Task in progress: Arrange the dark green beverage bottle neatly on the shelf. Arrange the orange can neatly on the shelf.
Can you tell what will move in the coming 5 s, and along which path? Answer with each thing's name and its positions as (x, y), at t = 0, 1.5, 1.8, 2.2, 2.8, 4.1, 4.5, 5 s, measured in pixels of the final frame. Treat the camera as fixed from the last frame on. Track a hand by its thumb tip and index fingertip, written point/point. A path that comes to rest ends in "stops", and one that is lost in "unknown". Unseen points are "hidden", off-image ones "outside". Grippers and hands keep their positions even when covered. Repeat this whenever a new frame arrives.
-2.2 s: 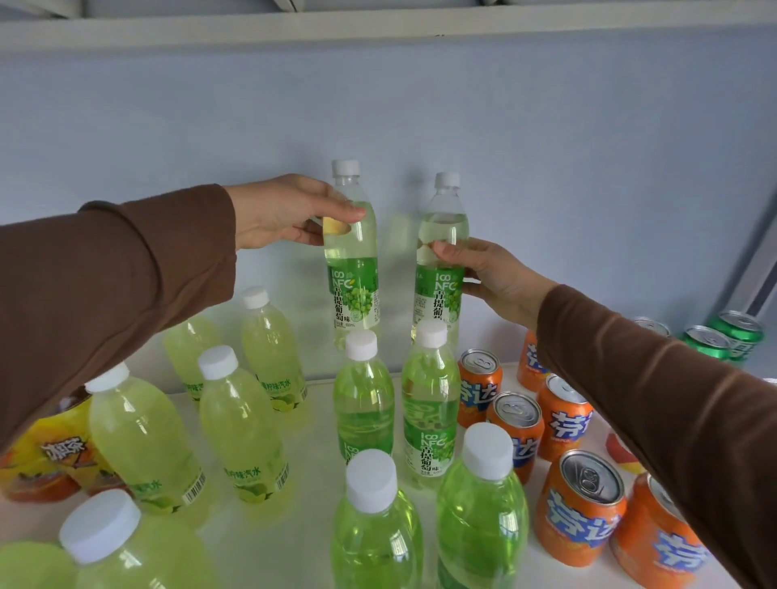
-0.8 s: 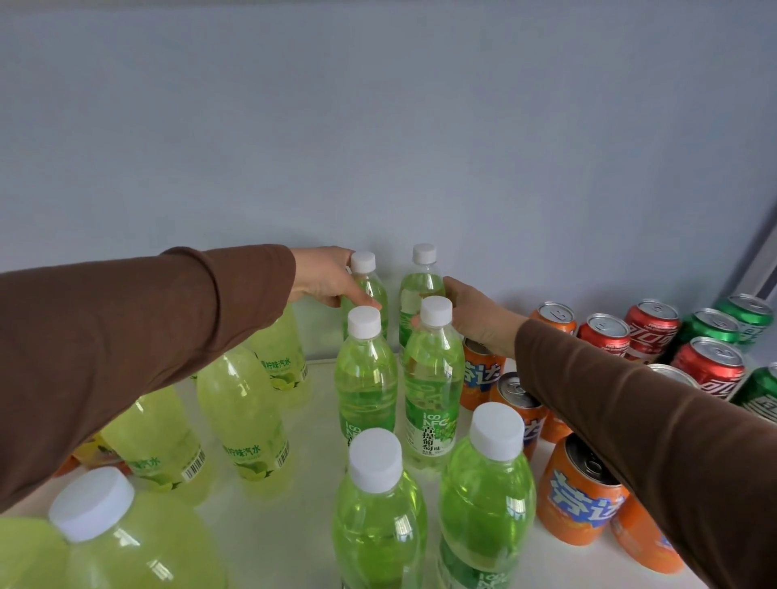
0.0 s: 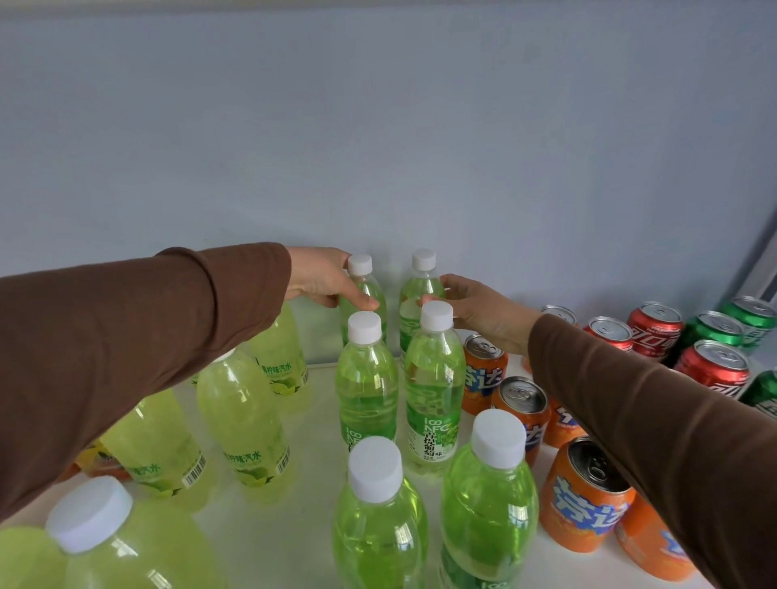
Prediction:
green grape soda bottle: (362, 300) hidden (377, 322) stops
green grape soda bottle: (421, 294) (433, 319) stops
orange Fanta can: (585, 498) (585, 498) (585, 498) (585, 498) (585, 498) (585, 498) (591, 495) (572, 485)
orange Fanta can: (657, 539) (657, 539) (657, 539) (657, 539) (657, 539) (657, 539) (677, 517) (658, 501)
left hand: (375, 310)/(370, 285) (676, 365)/(654, 263) outside outside outside outside/(649, 509) (645, 503)/(598, 427) (628, 490)/(579, 448)
right hand: (423, 303)/(419, 296) (726, 416)/(705, 324) outside outside outside outside/(753, 525) (672, 581)/(681, 475) (645, 571)/(643, 481)

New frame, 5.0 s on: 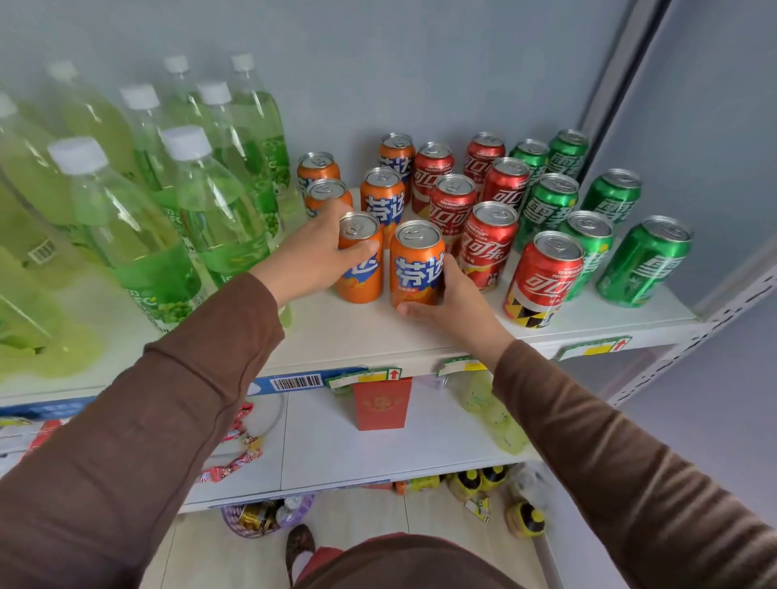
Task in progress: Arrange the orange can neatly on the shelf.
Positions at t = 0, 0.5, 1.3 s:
orange Fanta can: (359, 260) (362, 265) (347, 298)
orange Fanta can: (416, 266) (421, 257) (414, 286)
left hand: (374, 244)/(354, 223) (386, 210)/(353, 221) (363, 280)/(354, 258)
right hand: (396, 310)/(421, 261) (402, 287)/(415, 261) (395, 333)/(413, 278)

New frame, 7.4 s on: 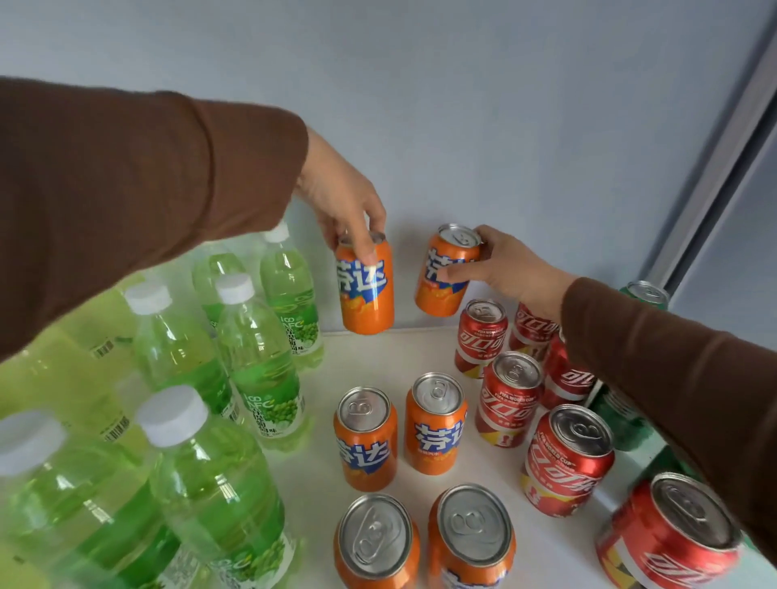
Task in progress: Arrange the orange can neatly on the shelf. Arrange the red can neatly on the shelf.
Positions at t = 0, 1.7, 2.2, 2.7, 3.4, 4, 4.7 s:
orange Fanta can: (365, 284) hidden hidden (366, 348) stops
orange Fanta can: (447, 271) (422, 347) (424, 346) (430, 342) stops
right hand: (441, 278)/(451, 252) (426, 366)/(419, 327) (428, 356)/(419, 320) (439, 352)/(427, 297) (626, 424)/(605, 340) outside outside

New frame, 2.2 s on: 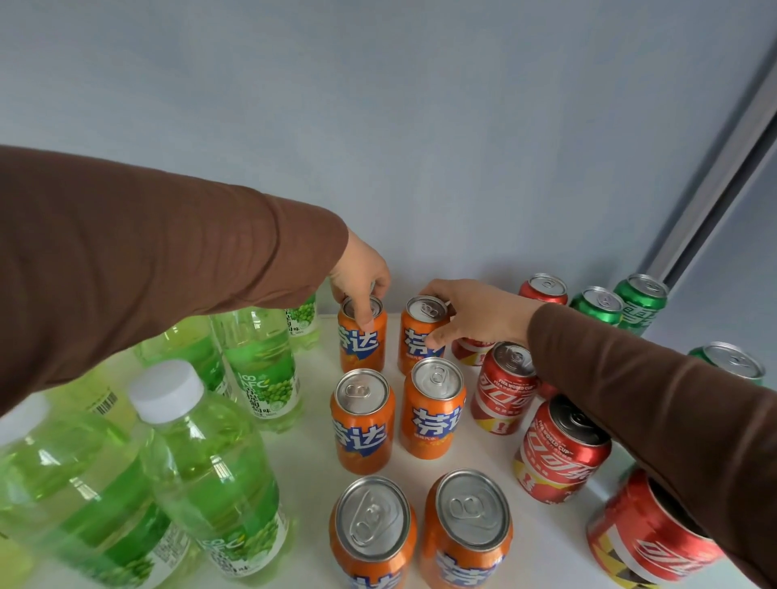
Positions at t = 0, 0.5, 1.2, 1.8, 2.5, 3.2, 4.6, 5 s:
red Coca-Cola can: (651, 534) (651, 534) (651, 534) (651, 534) (651, 534) (651, 534) (651, 534) (646, 516)
right hand: (426, 341)/(419, 305) (438, 338)/(428, 282) (633, 415)/(615, 329) outside outside outside outside/(682, 520) (615, 571)/(645, 497)

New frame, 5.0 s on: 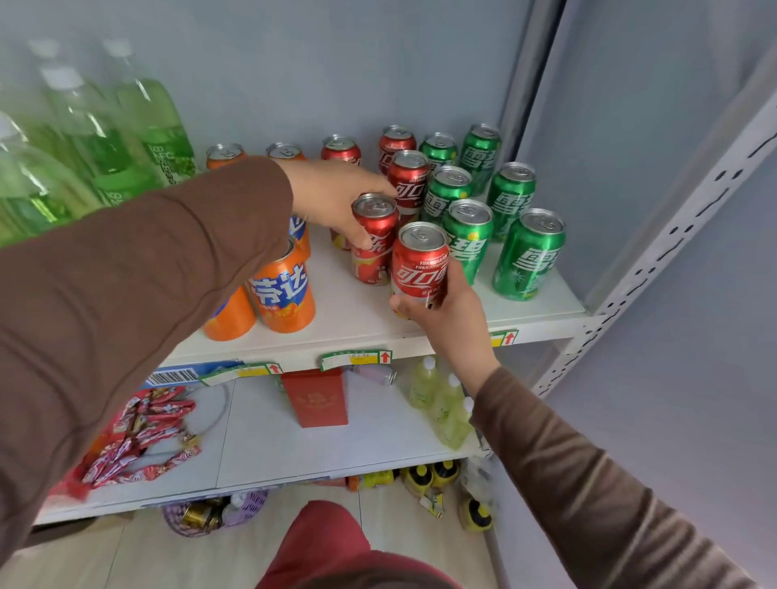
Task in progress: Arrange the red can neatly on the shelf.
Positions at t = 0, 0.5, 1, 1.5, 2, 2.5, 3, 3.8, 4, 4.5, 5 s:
red Coca-Cola can: (374, 239) (354, 231) (357, 236) (355, 277) stops
red Coca-Cola can: (419, 268) (424, 254) (429, 243) (417, 271) stops
red Coca-Cola can: (347, 199) (347, 199) (347, 199) (347, 199) (347, 199) (347, 199) (347, 206) (344, 181) (341, 135) (333, 120) (338, 180)
red Coca-Cola can: (408, 182) (408, 182) (408, 182) (408, 182) (408, 182) (408, 182) (405, 187) (405, 170) (406, 129) (403, 117) (398, 180)
left hand: (370, 250)/(396, 204) (375, 213)/(361, 195) (384, 215)/(362, 198) (372, 282)/(359, 237) (365, 284)/(362, 238) (361, 188)/(369, 150) (348, 189)/(362, 159) (348, 155)/(353, 150) (353, 100)/(348, 108) (345, 67)/(343, 94) (342, 156)/(344, 147)
right hand: (391, 301)/(424, 260) (402, 279)/(418, 253) (410, 266)/(426, 242) (393, 304)/(417, 264) (394, 296)/(414, 258) (432, 152)/(433, 128) (407, 194)/(420, 173) (395, 171)/(405, 150) (398, 117)/(408, 104) (400, 97)/(395, 97) (392, 182)/(386, 153)

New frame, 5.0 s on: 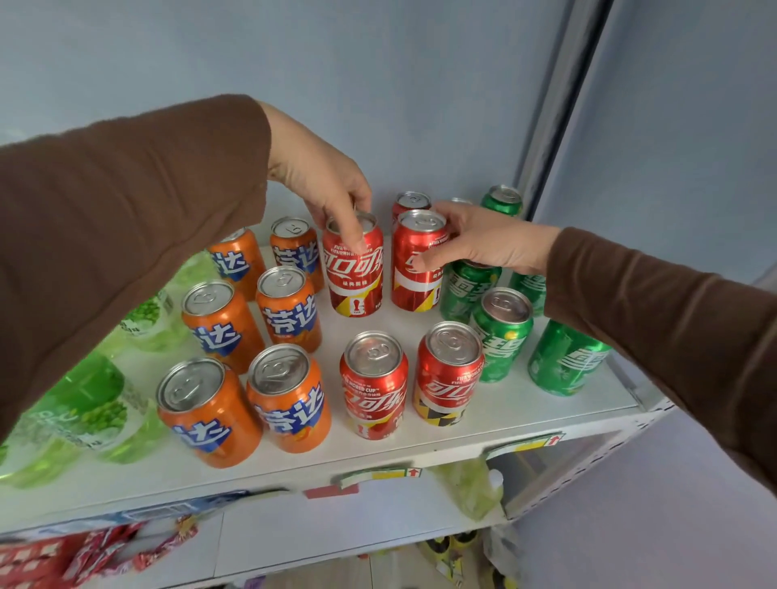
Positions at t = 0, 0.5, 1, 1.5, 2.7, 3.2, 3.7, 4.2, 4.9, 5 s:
red Coca-Cola can: (353, 266) (361, 293) (359, 298) stops
red Coca-Cola can: (419, 261) (416, 289) (411, 294) stops
red Coca-Cola can: (355, 230) (355, 230) (355, 230) (355, 230) (355, 168) (356, 127) (348, 186) (350, 226) (353, 232) (353, 232)
red Coca-Cola can: (410, 205) (410, 205) (410, 205) (410, 205) (414, 175) (425, 147) (401, 208) (396, 232) (400, 236) (400, 236)
left hand: (359, 248)/(360, 231) (369, 293)/(369, 264) (370, 302)/(371, 273) (356, 203)/(363, 177) (368, 149)/(364, 147) (380, 77)/(375, 113) (366, 177)/(359, 168) (358, 232)/(355, 208) (362, 237)/(362, 217) (365, 232)/(363, 214)
right hand: (416, 270)/(406, 233) (410, 307)/(407, 264) (404, 310)/(403, 268) (419, 214)/(423, 195) (409, 174)/(412, 154) (433, 124)/(413, 139) (397, 211)/(397, 185) (395, 241)/(394, 210) (402, 247)/(398, 215) (402, 248)/(399, 214)

